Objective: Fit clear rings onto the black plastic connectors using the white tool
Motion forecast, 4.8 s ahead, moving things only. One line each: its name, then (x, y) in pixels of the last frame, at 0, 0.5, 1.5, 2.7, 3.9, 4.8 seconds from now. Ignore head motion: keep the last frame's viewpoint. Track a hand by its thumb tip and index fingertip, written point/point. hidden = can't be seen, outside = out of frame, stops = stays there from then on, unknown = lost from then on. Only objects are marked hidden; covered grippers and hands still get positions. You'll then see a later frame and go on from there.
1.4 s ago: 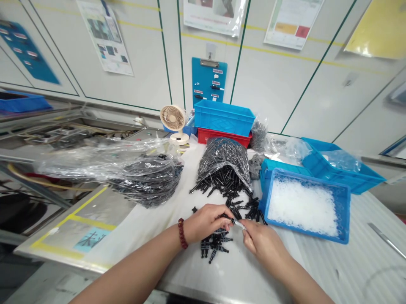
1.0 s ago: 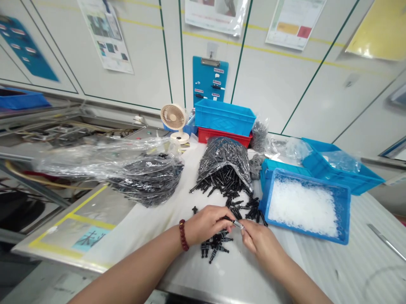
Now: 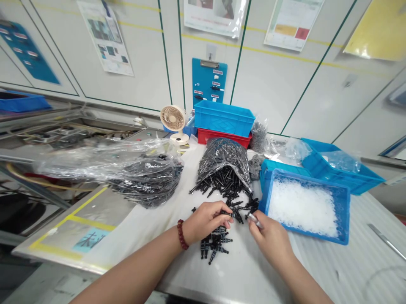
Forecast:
white pen-like tool: (254, 220) (250, 227) (240, 225) (237, 229) (245, 218) (245, 222)
black plastic connector: (227, 213) (233, 224) (228, 220) (216, 208) hidden hidden
black plastic connector: hidden hidden hidden hidden (212, 197) (229, 215)
left hand: (228, 216)/(230, 217) (233, 229)/(236, 227) (234, 224)/(236, 220) (229, 215)/(219, 217) (212, 199)/(213, 200) (229, 217)/(230, 218)
right hand: (250, 219)/(252, 227) (241, 227)/(248, 235) (242, 225)/(234, 219) (237, 229)/(234, 219) (244, 221)/(239, 213) (244, 224)/(246, 233)

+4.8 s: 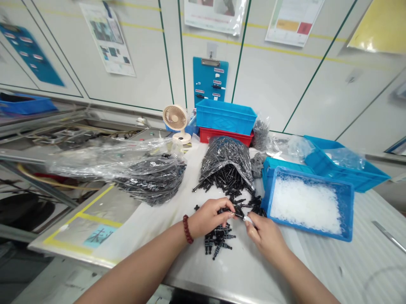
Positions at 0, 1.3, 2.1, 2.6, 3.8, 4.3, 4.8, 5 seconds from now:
left hand: (232, 214)/(233, 215) (235, 224)/(237, 222) (236, 224)/(236, 224) (235, 224)/(236, 224) (235, 220)/(238, 220) (236, 221)/(239, 223) (232, 218)/(237, 219) (232, 221)/(237, 220)

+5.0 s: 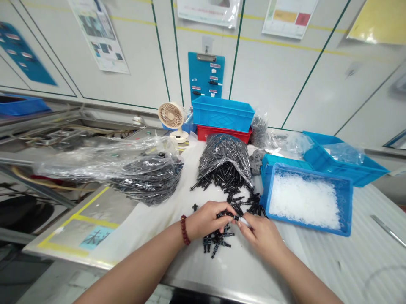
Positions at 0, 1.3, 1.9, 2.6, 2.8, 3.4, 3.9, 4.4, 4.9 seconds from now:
white pen-like tool: (244, 220) (242, 223) (252, 218) (252, 225) (252, 226) (255, 228) (251, 233) (251, 231) (252, 223)
black plastic connector: (229, 215) (233, 220) (235, 213) (235, 220) (235, 220) (241, 223) (236, 223) (237, 221) (236, 218)
left hand: (230, 219)/(235, 218) (234, 220)/(236, 221) (234, 214)/(237, 212) (235, 219)/(238, 220) (235, 222)/(238, 220) (232, 224)/(236, 226) (236, 223)/(237, 223) (236, 221)/(239, 222) (235, 220)/(240, 219)
right hand: (240, 221)/(243, 229) (239, 223)/(245, 232) (244, 218)/(244, 224) (246, 225)/(245, 233) (244, 224)/(245, 233) (245, 225)/(245, 233) (249, 228)/(245, 232) (251, 226)/(243, 227) (245, 221)/(245, 230)

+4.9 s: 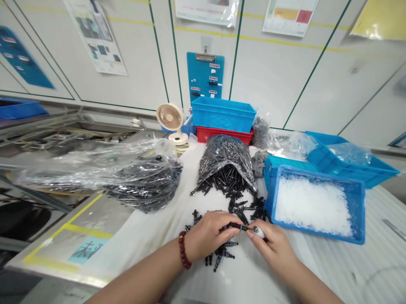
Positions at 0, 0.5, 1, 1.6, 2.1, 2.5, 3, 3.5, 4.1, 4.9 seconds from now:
white pen-like tool: (258, 231) (254, 225) (253, 223) (250, 230) (250, 234) (250, 232) (253, 225) (251, 222) (251, 219) (249, 224)
black plastic connector: (240, 226) (237, 221) (237, 218) (239, 227) (239, 229) (239, 229) hidden hidden hidden hidden
left hand: (239, 228)/(244, 227) (234, 222)/(241, 221) (233, 219)/(239, 217) (237, 228)/(243, 228) (240, 231)/(244, 231) (237, 232)/(242, 230) (221, 200)/(223, 201) (223, 206)/(227, 205) (224, 207)/(227, 206) (232, 216)/(231, 217)
right hand: (249, 229)/(250, 239) (249, 228)/(245, 227) (253, 225)/(251, 235) (249, 233)/(255, 243) (246, 234)/(253, 245) (244, 233)/(254, 244) (250, 224)/(258, 237) (248, 223)/(254, 235) (250, 221)/(250, 229) (249, 227)/(253, 238)

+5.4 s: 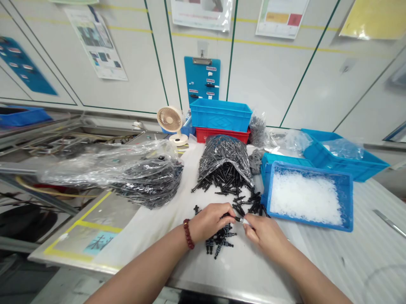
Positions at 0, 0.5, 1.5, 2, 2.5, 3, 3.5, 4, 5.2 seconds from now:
black plastic connector: hidden hidden hidden (223, 195) (230, 204) (231, 209) (232, 214) (233, 219) (233, 217)
left hand: (235, 220)/(235, 221) (236, 221)/(241, 218) (228, 200)/(228, 205) (221, 198)/(225, 198) (228, 201)/(229, 202) (232, 213)/(232, 211) (234, 217)/(235, 214) (238, 220)/(243, 219) (235, 220)/(240, 219)

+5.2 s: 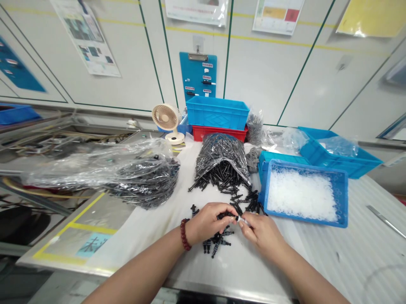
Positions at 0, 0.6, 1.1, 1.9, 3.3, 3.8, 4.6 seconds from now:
white pen-like tool: (244, 221) (244, 217) (248, 215) (246, 209) stops
black plastic connector: (230, 216) (213, 206) (211, 205) hidden hidden hidden hidden
handful of black connectors: (216, 241) (216, 241) (216, 241) (224, 236) (117, 156) hidden hidden
left hand: (232, 219)/(237, 218) (225, 207)/(219, 214) (218, 206)/(216, 210) (226, 233)/(229, 221) (133, 162)/(139, 158) (125, 140)/(130, 138) (215, 218)/(212, 217)
right hand: (240, 221)/(247, 231) (241, 217)/(247, 227) (243, 214)/(249, 225) (243, 210)/(248, 220) (242, 213)/(245, 218) (244, 213)/(248, 221) (244, 213)/(249, 221)

